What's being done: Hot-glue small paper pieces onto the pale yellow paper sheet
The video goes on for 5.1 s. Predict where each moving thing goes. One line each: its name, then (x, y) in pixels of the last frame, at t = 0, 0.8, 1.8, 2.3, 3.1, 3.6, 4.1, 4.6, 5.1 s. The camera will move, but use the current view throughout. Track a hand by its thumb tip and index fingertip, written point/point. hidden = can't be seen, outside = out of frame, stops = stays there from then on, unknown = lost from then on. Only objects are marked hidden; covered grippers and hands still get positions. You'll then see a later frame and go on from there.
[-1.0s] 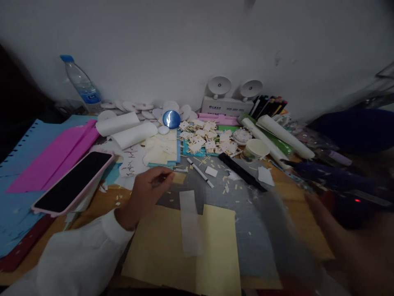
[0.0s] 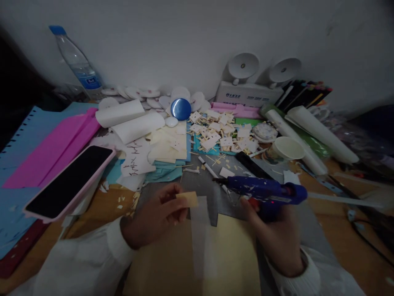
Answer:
blue hot glue gun: (266, 192) (257, 199) (243, 207) (242, 209) (242, 213) (243, 220) (243, 224) (244, 225) (247, 223)
small yellow paper piece: (188, 200) (185, 199) (189, 209) (189, 211) (190, 208) (189, 208) (187, 206) stops
left hand: (189, 199)/(181, 200) (192, 218)/(191, 189) (196, 233)/(189, 194) (194, 237)/(186, 195) (195, 233)/(190, 199) (195, 236)/(189, 201) (195, 236)/(191, 196) stops
right hand: (243, 198)/(254, 209) (239, 203)/(250, 215) (234, 211)/(241, 222) (235, 213)/(239, 216) (236, 216)/(238, 209) (237, 219)/(238, 213) (235, 221)/(237, 214) (236, 220)/(237, 214) (237, 216)/(241, 213)

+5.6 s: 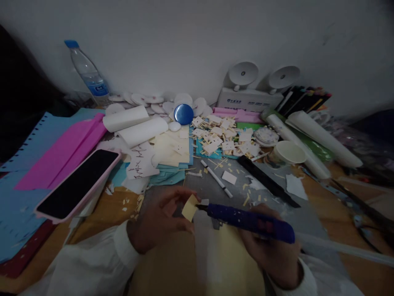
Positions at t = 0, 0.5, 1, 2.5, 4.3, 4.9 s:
blue hot glue gun: (251, 222) (252, 222) (257, 223) (254, 223) (264, 241) (260, 242)
small yellow paper piece: (190, 208) (192, 208) (192, 208) (192, 199) (197, 216) (196, 215)
left hand: (196, 236)/(192, 194) (193, 228)/(198, 196) (194, 227)/(196, 193) (189, 202)/(192, 196) (194, 236)/(202, 208) (195, 239)/(202, 206)
right hand: (240, 220)/(246, 215) (239, 219)/(246, 217) (239, 218)/(249, 217) (240, 220)/(248, 217) (240, 235)/(246, 228) (242, 238)/(247, 230)

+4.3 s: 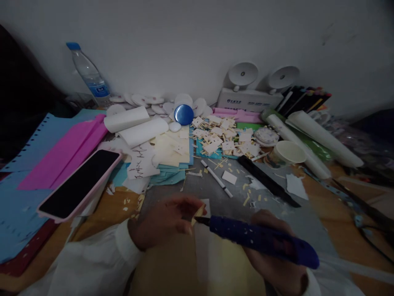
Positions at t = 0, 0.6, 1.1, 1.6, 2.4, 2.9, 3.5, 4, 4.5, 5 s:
blue hot glue gun: (263, 240) (260, 241) (263, 244) (261, 246) (257, 245) (259, 243) (264, 243) (260, 240) (273, 207) (364, 223)
small yellow paper piece: (198, 215) (197, 214) (198, 218) (196, 216) (193, 210) (192, 209) (196, 215) (195, 211) (186, 193) (192, 220)
left hand: (194, 235)/(202, 207) (196, 238)/(202, 205) (198, 243)/(204, 212) (196, 244)/(200, 208) (192, 235)/(196, 200) (192, 230)/(196, 198) (195, 239)/(198, 201) (194, 233)/(196, 199) (189, 207)/(189, 185) (196, 234)/(198, 204)
right hand: (240, 234)/(246, 227) (242, 237)/(247, 229) (244, 236)/(247, 231) (244, 241)/(245, 231) (246, 240)/(246, 229) (253, 235)/(246, 226) (248, 238)/(247, 225) (250, 235)/(247, 224) (268, 220)/(274, 212) (375, 254)/(385, 253)

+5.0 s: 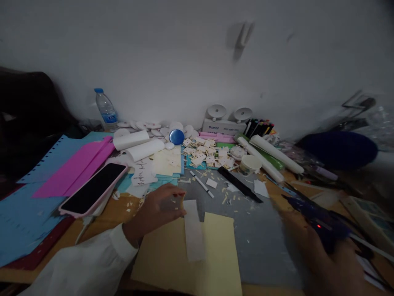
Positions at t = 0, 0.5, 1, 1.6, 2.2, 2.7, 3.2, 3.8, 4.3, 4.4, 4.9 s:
blue hot glue gun: (321, 220) (319, 223) (315, 228) stops
small yellow paper piece: (183, 203) (185, 207) (188, 206) (189, 203) (192, 208) (191, 209) stops
left hand: (185, 211)/(187, 194) (190, 220)/(192, 201) (189, 210)/(194, 198) (195, 214)/(193, 191) (185, 214)/(188, 210) (182, 214)/(189, 208) (181, 213)/(189, 208) (187, 223)/(191, 215) (204, 227)/(207, 225) (201, 232)/(203, 233) (165, 187)/(160, 208)

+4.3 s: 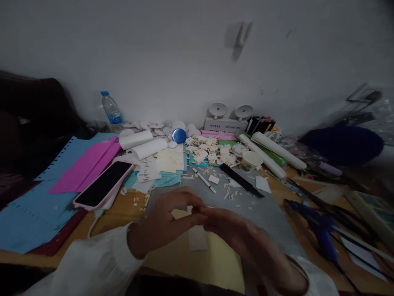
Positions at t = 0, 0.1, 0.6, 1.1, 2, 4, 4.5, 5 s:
blue hot glue gun: (318, 222) (318, 222) (318, 222) (318, 222) (318, 222) (318, 222) (317, 220) (271, 210)
translucent white paper strip: (196, 233) (196, 233) (196, 233) (188, 216) (202, 212) (186, 213) (188, 203) (188, 201)
left hand: (205, 215)/(208, 213) (203, 219)/(204, 220) (169, 180)/(165, 199) (197, 198)/(194, 196) (195, 198)/(193, 204) (193, 204)/(198, 196) (190, 217)/(198, 210) (194, 223)/(198, 211)
right hand: (246, 222)/(203, 212) (237, 242)/(203, 222) (200, 198)/(195, 196) (202, 190)/(202, 192) (199, 195)/(205, 205) unknown

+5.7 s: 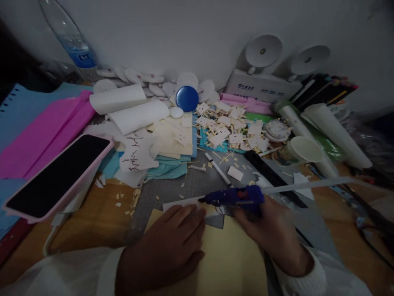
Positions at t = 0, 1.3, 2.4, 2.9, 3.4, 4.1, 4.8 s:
blue hot glue gun: (239, 197) (250, 195) hidden (374, 239) (369, 234) stops
small yellow paper piece: (209, 210) (209, 210) (209, 210) (207, 209) (218, 218) (211, 225) (211, 234)
translucent white paper strip: (193, 206) (193, 206) (193, 206) (198, 208) (195, 228) (193, 227) (193, 239)
left hand: (204, 250)/(207, 227) (202, 247)/(208, 228) (196, 229)/(207, 225) (193, 210)/(192, 211) (209, 230)/(195, 221) (201, 225)/(199, 207) (205, 238)/(204, 224)
right hand: (241, 202)/(242, 195) (257, 201)/(256, 194) unknown

